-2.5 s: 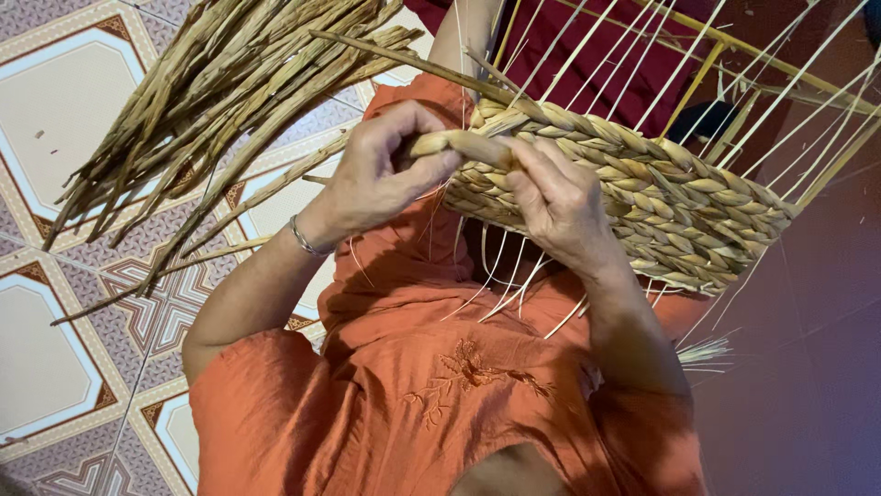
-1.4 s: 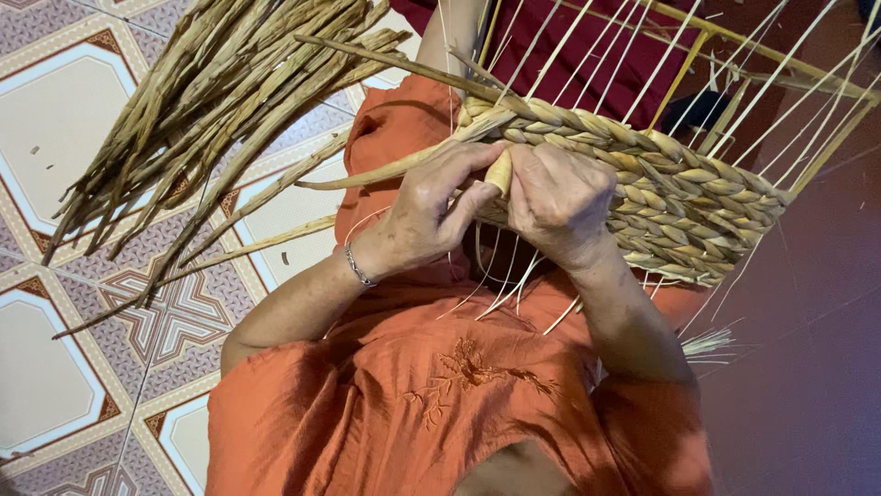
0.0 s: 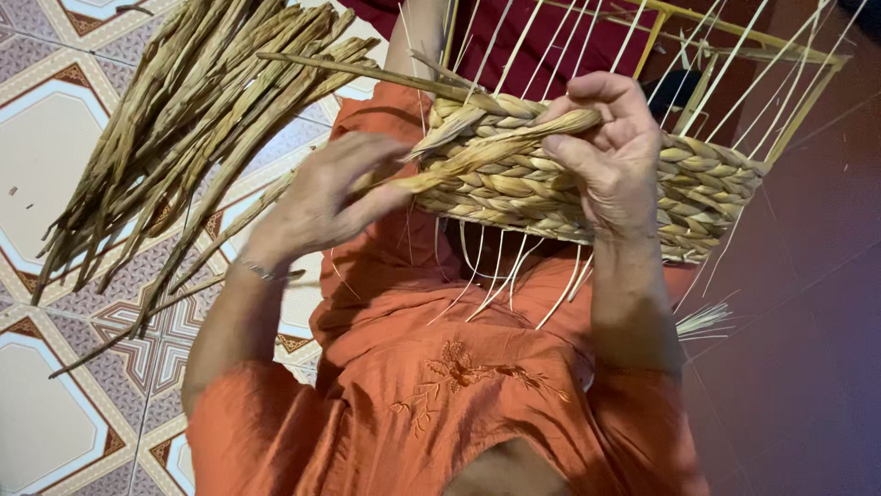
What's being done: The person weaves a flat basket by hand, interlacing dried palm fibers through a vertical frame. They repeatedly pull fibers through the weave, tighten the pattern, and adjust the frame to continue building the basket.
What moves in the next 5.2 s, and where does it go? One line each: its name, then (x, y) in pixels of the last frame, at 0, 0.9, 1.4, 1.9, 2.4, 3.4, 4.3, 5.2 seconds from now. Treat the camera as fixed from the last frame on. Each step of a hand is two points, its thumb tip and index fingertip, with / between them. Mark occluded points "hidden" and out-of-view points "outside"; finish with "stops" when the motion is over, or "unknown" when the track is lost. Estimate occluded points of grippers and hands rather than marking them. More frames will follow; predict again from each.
woven basket on wire frame: (606, 158) (606, 158) (606, 158) (606, 158) (606, 158) (606, 158) (525, 153) (565, 141)
dried palm fiber strand: (475, 156) (514, 167) (491, 155) (467, 200) (483, 210) (485, 237) (401, 147) (407, 126)
left hand: (405, 197)/(407, 160) (471, 203)/(461, 198) (482, 179)/(475, 163) (469, 182)/(477, 175) (476, 178)/(479, 165) (489, 215)/(471, 217) (413, 106)/(409, 118) (407, 88)/(398, 85)
right hand: (555, 137)/(575, 87) (571, 129)/(572, 134) (516, 157)/(518, 139) (506, 166)/(507, 156) (525, 173)/(534, 169) (528, 199)/(526, 209) (441, 171)/(447, 154) (541, 283)/(530, 264)

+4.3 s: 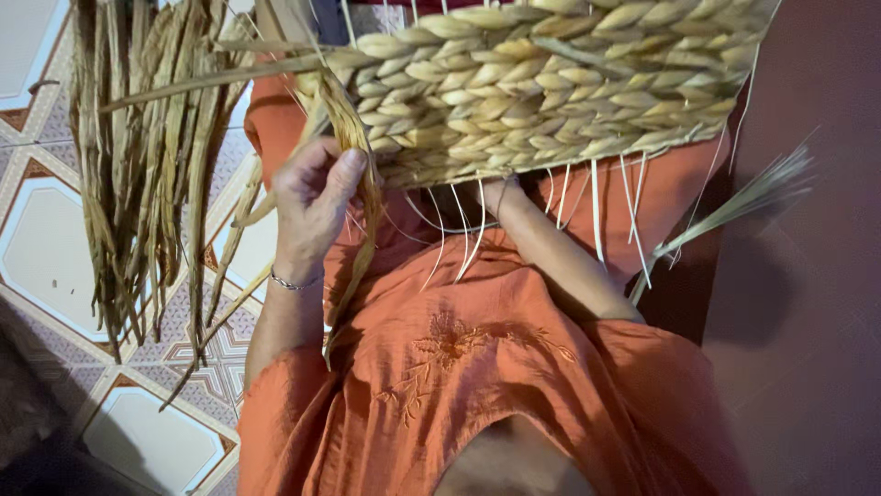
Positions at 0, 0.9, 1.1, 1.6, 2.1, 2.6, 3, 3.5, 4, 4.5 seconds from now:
woven basket on wire frame: (537, 83) (560, 80) (589, 74) outside (576, 14) (578, 17) outside (618, 50) (606, 68) (634, 63)
dried palm fiber strand: (366, 200) (366, 168) (359, 160) (356, 131) (326, 143) (292, 156) (340, 127) (350, 127) (338, 129) (347, 127)
left hand: (355, 155)/(361, 164) (343, 136)/(335, 134) (341, 124)/(340, 114) (308, 77)/(275, 23) (291, 98)/(254, 62) (259, 88)/(212, 55) (302, 81)/(286, 21) (325, 72)/(332, 65) (319, 80)/(322, 100) (331, 74)/(326, 75)
right hand: (451, 150)/(452, 126) (589, 252)/(570, 233) (789, 124)/(820, 91) (758, 152)/(778, 108) (740, 183)/(751, 143) (737, 193)/(745, 152) (728, 182)/(732, 140) (763, 119)/(748, 75) (784, 140)/(755, 107) (759, 171)/(778, 143)

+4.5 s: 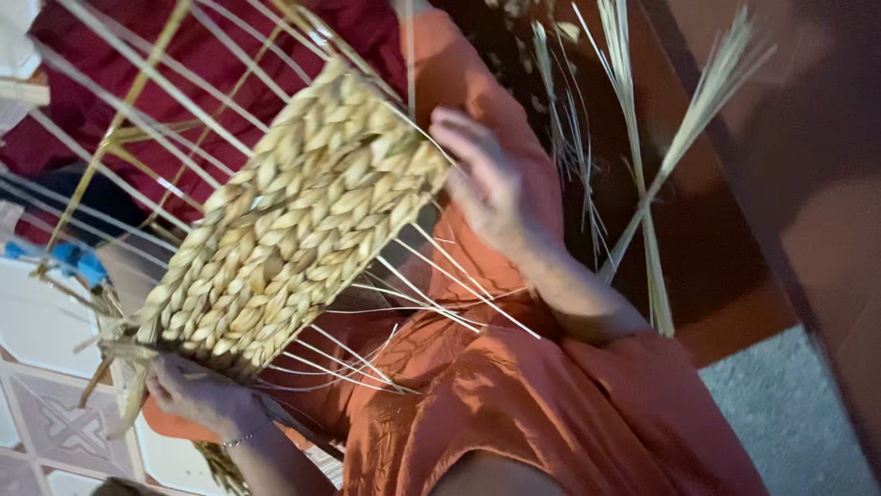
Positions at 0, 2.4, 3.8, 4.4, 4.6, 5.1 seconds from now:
woven basket on wire frame: (282, 207) (224, 218) (117, 244) (138, 238) (116, 269) (144, 227)
dried palm fiber strand: (207, 372) (331, 440) (108, 452) (115, 447) (98, 432) (98, 432)
left hand: (162, 363)/(166, 361) (283, 390)/(270, 381) (162, 347)/(124, 341) (81, 346)/(65, 364) (103, 321)/(85, 335) (141, 288)/(111, 294)
right hand: (468, 165)/(461, 129) (243, 233)/(190, 203) (147, 292)/(139, 290) (126, 265)/(119, 271) (138, 293)/(123, 299) (119, 242)/(120, 245)

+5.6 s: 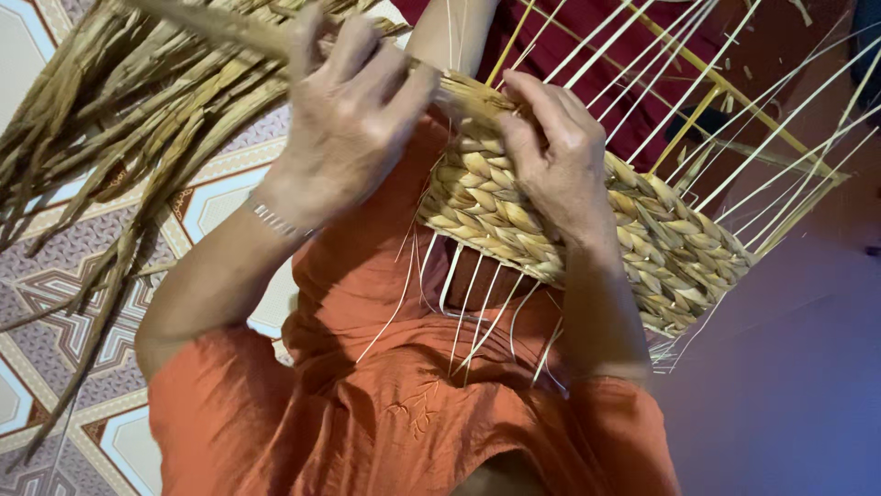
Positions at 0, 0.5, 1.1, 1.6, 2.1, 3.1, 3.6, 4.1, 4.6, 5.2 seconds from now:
woven basket on wire frame: (619, 200) (617, 209) (621, 205) (618, 196) (612, 195) (609, 203) (609, 198) (604, 199) stops
dried palm fiber strand: (411, 136) (411, 136) (411, 136) (411, 136) (411, 136) (390, 73) (399, 51) (416, 35) (420, 37) hidden
left hand: (425, 85)/(421, 74) (484, 56)/(504, 62) (498, 45)/(518, 19) (468, 27)/(464, 45) outside/(381, 19) (443, 115)/(438, 114) (463, 94)/(460, 73) (453, 78)/(455, 48) (457, 77)/(458, 60) (484, 72)/(500, 50)
right hand: (506, 117)/(503, 85) (540, 102)/(555, 66) (520, 94)/(506, 80) (508, 100)/(496, 90) (510, 99)/(513, 77) (535, 77)/(522, 75) (521, 87)/(514, 74) (511, 82)/(504, 71) (518, 70)/(511, 73) (536, 83)/(537, 35)

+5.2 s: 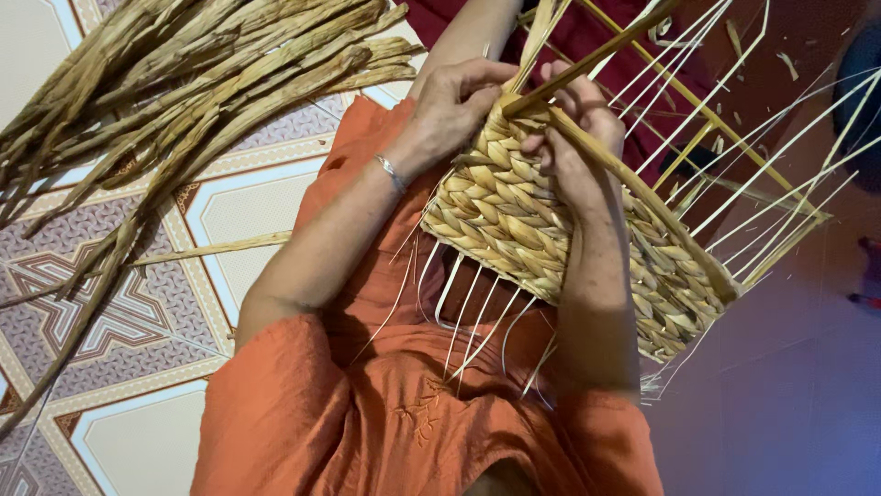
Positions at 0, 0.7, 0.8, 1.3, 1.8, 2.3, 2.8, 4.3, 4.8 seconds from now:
woven basket on wire frame: (606, 214) (614, 220) (614, 221) (617, 211) (628, 215) (630, 220) (626, 222) (615, 219) (616, 227)
left hand: (498, 88)/(515, 68) (513, 125)/(513, 78) (512, 122)/(515, 80) (514, 110)/(535, 67) (531, 104)/(531, 83) (530, 121)/(547, 105) (535, 120)/(533, 102) (555, 95)/(566, 71) (540, 139)/(570, 129)
right hand: (551, 101)/(554, 56) (595, 131)/(572, 119) (598, 146)/(576, 143) (517, 218)/(505, 208) (562, 138)/(582, 102) (565, 120)/(566, 118) (560, 124)/(586, 136) (622, 207)/(598, 228) (688, 135)/(681, 136)

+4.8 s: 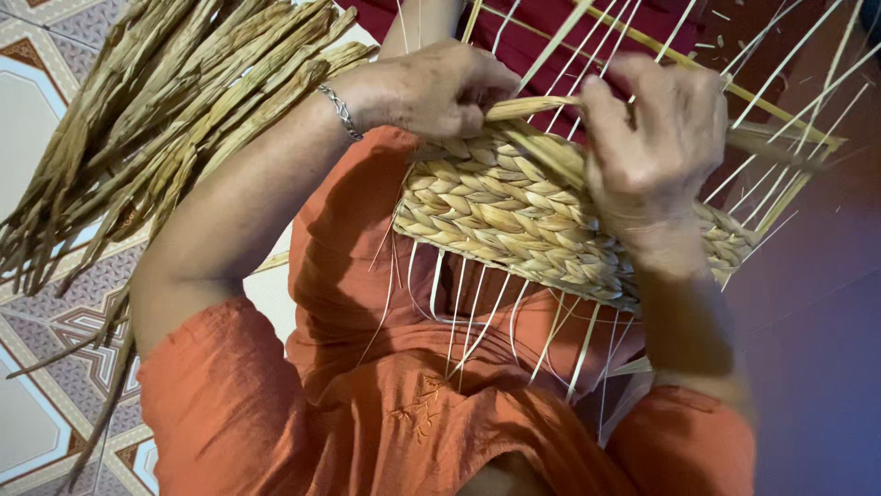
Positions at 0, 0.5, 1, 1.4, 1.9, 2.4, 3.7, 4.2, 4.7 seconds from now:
woven basket on wire frame: (578, 193) (592, 189) (592, 190) (595, 189) (606, 196) (598, 197) (586, 195) (600, 201) (600, 201)
left hand: (480, 121)/(509, 105) (523, 59)/(522, 68) (494, 96)/(488, 76) (513, 78)/(532, 55) (519, 145)/(549, 115) (569, 121)/(564, 95) (545, 96)/(545, 100) (571, 169)/(551, 135) (538, 134)/(548, 123)
right hand: (606, 80)/(604, 83) (589, 112)/(594, 129) (533, 118)/(547, 134) (559, 144)/(583, 146) (583, 89)/(605, 91) (593, 130)/(589, 142) (614, 217)/(606, 226) (636, 134)/(646, 139) (578, 127)/(607, 132)

